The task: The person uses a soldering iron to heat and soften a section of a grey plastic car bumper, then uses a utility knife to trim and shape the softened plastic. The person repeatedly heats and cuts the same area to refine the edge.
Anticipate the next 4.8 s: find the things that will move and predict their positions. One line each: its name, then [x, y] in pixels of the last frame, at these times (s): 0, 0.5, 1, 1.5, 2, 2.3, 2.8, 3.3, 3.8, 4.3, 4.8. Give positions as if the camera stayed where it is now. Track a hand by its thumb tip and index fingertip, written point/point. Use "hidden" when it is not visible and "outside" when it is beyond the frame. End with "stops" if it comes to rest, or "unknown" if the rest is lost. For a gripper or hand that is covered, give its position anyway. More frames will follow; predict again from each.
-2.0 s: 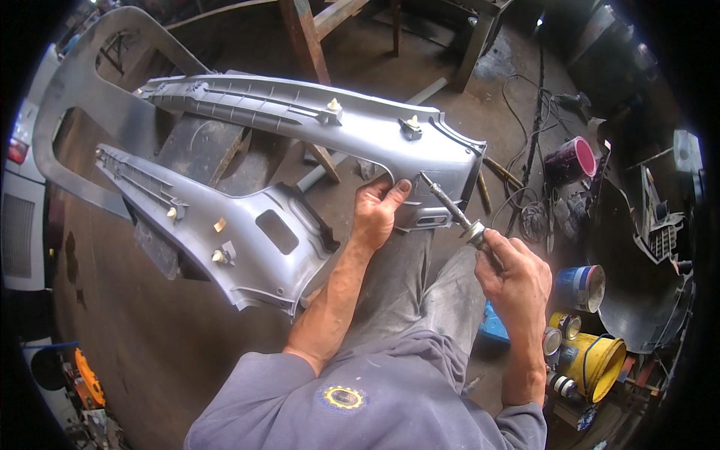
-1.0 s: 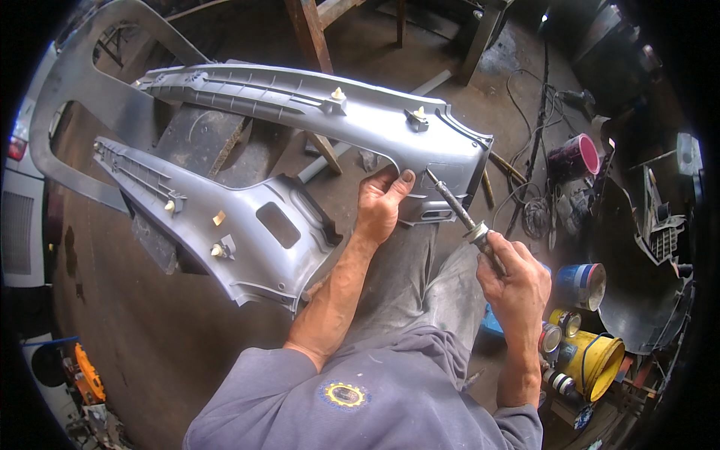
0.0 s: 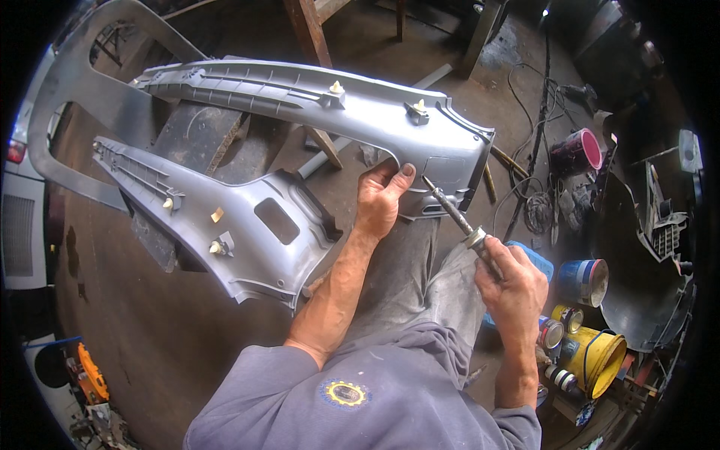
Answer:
soldering iron: [468, 229] [474, 225] [487, 206] [532, 230] [480, 231] [481, 227] [475, 232] [472, 233] [470, 233] [469, 234] [464, 237]
left hand: [410, 168]/[417, 164] [411, 168]/[417, 164] [411, 167]/[417, 162] [391, 172]/[400, 164] [398, 159]/[403, 169] [392, 163]/[397, 175] [390, 159]/[396, 174] [391, 161]/[394, 175] stops
right hand: [483, 267]/[491, 240] [493, 262]/[496, 237] [524, 235]/[515, 212] [539, 268]/[549, 241] [493, 266]/[502, 245] [493, 260]/[501, 238] [484, 266]/[492, 247] [483, 263]/[486, 248] [484, 261]/[481, 251] [482, 262]/[476, 255] [475, 265]/[467, 258]

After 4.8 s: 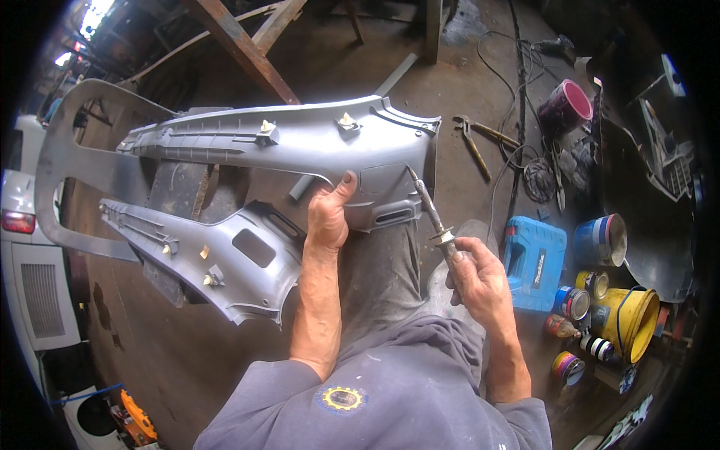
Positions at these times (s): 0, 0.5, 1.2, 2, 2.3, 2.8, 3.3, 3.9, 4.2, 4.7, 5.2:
soldering iron: [439, 227] [435, 232] [458, 237] [437, 222] [436, 218] [437, 218] [434, 220] [432, 219] [427, 219] [426, 221] [425, 227]
left hand: [347, 170]/[352, 187] [347, 170]/[357, 176] [329, 162]/[338, 179] [333, 164]/[330, 193] [334, 162]/[331, 192] [335, 161]/[329, 194] [333, 163]/[331, 192] [336, 162]/[333, 194] [335, 159]/[325, 196] [336, 164]/[336, 191] [336, 163]/[331, 194]
right hand: [454, 253]/[449, 248] [447, 258]/[442, 252] [448, 275]/[463, 253] [450, 250]/[457, 232] [446, 248]/[454, 228] [446, 249]/[455, 227] [444, 255]/[451, 233] [437, 253]/[447, 232] [431, 255]/[442, 233] [430, 256]/[442, 236] [429, 261]/[441, 241]

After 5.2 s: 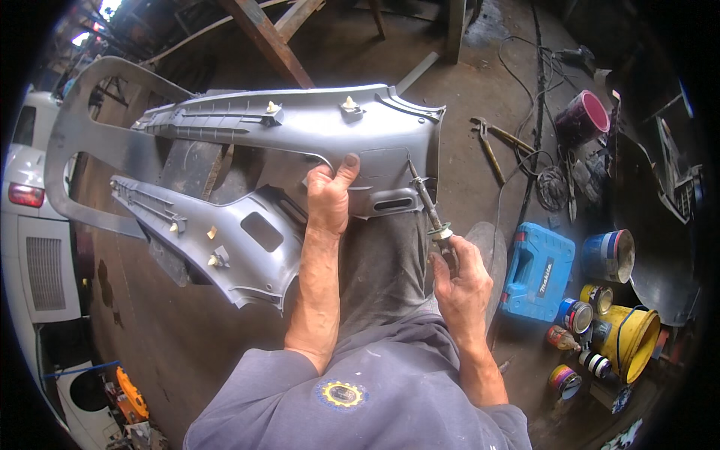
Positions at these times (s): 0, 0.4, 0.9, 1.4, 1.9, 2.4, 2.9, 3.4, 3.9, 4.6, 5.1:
long grey plastic trim panel: [297, 121] [295, 121] [297, 122] [297, 121] [297, 120] [296, 121] [296, 122] [297, 122] [296, 121] [299, 119] [328, 128]
soldering iron: [436, 224] [436, 222] [434, 225] [435, 222] [435, 222] [434, 225] [435, 226] [436, 226] [435, 222] [476, 244] [523, 364]
left hand: [351, 152]/[344, 183] [350, 149]/[340, 184] [349, 150]/[335, 185] [347, 147]/[337, 184] [350, 152]/[355, 167] [352, 149]/[349, 182] [351, 150]/[346, 182] [352, 154]/[359, 160] [351, 149]/[342, 185] [347, 147]/[346, 178] [330, 147]/[312, 138]

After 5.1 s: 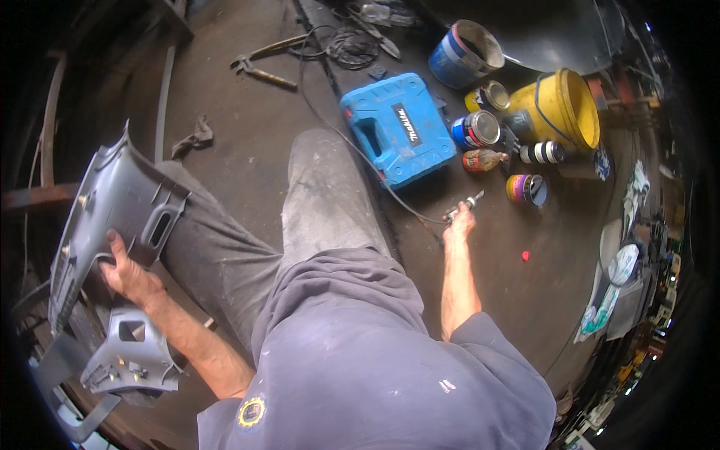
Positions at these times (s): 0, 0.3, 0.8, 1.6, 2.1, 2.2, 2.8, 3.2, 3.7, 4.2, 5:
long grey plastic trim panel: [103, 219] [101, 224] [97, 231] [86, 242] [85, 245] [86, 245] [111, 224] [113, 214] [117, 211] [116, 213] [77, 242]
soldering iron: [462, 207] [455, 205] [441, 201] [441, 201] [441, 201] [441, 201] [441, 201] [441, 201] [441, 201] [443, 202] [291, 117]
short wide-bladed knife: hidden hidden [454, 222] [157, 195] [161, 195] [143, 148] [438, 250] [425, 277] [425, 277] hidden hidden
thin dark hacksaw blade: hidden hidden hidden hidden hidden hidden [453, 246] [453, 246] [437, 256] [434, 237] [305, 114]
left hand: [111, 232]/[107, 233] [109, 240]/[115, 238] [124, 251]/[122, 242] [129, 222]/[132, 218] [129, 226]/[133, 221] [130, 226]/[133, 221] [116, 234]/[90, 259] [112, 203]/[79, 176] [120, 210]/[96, 175] [118, 209]/[101, 178] [136, 236]/[106, 181]
right hand: [461, 199]/[458, 203] [446, 203]/[447, 203] [449, 223]/[457, 223] [190, 187]/[163, 173] [191, 171]/[162, 159] [175, 141]/[155, 122] [430, 255]/[443, 249] [431, 224]/[437, 218] [431, 240]/[435, 236] [427, 212]/[432, 218] [314, 123]/[316, 108]

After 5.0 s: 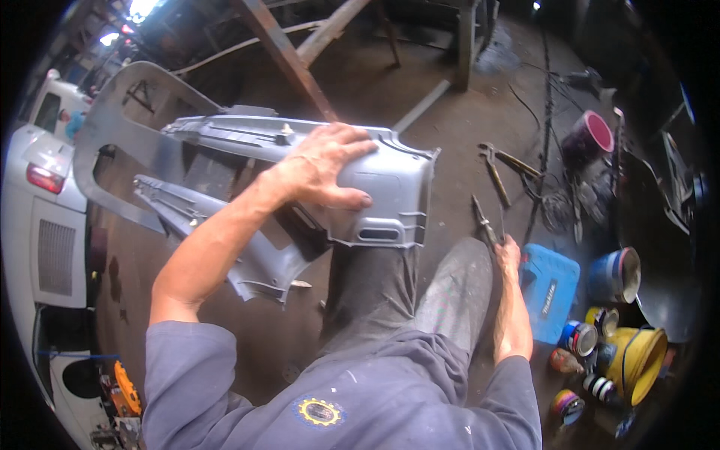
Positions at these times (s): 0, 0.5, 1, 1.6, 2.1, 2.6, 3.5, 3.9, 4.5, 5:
thin dark hacksaw blade: [503, 238] [485, 256] [424, 254] [412, 280] [402, 288] [402, 289] [391, 284] [388, 284] [391, 286] [393, 288]
left hand: [361, 203]/[373, 144] [375, 199]/[379, 144] [391, 197]/[399, 141] [398, 206]/[409, 154] [402, 209]/[410, 152] [400, 210]/[409, 155] [402, 206]/[410, 154] [403, 189]/[410, 153] stops
right hand: [495, 245]/[503, 236] [483, 235]/[496, 214] [422, 237]/[439, 200] [419, 235]/[428, 201] [414, 238]/[417, 206] [416, 243]/[423, 201] [413, 242]/[422, 203] stops

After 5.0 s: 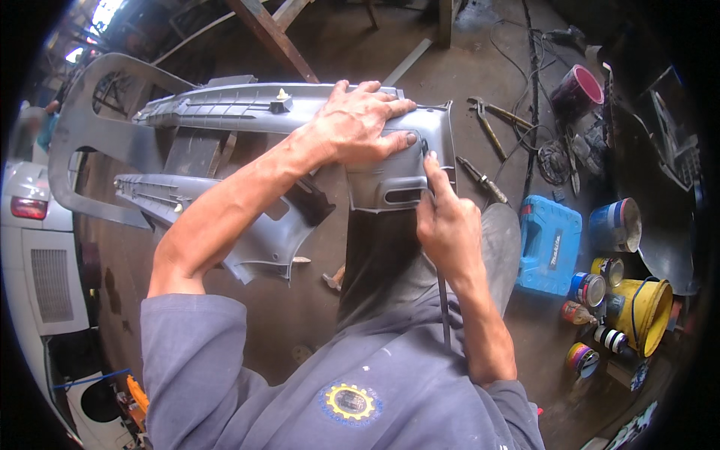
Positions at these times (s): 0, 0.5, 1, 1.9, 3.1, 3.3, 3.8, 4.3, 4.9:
thin dark hacksaw blade: [436, 241] [436, 240] [454, 238] [450, 232] [449, 237] [451, 238] [450, 230] [455, 231] [465, 228]
right hand: [424, 199]/[428, 156] [425, 195]/[429, 153] [445, 196]/[450, 156] [433, 181]/[429, 152] [432, 179]/[428, 150] [434, 175]/[430, 145] [433, 174]/[429, 144] [435, 180]/[430, 148] [441, 177]/[433, 154]

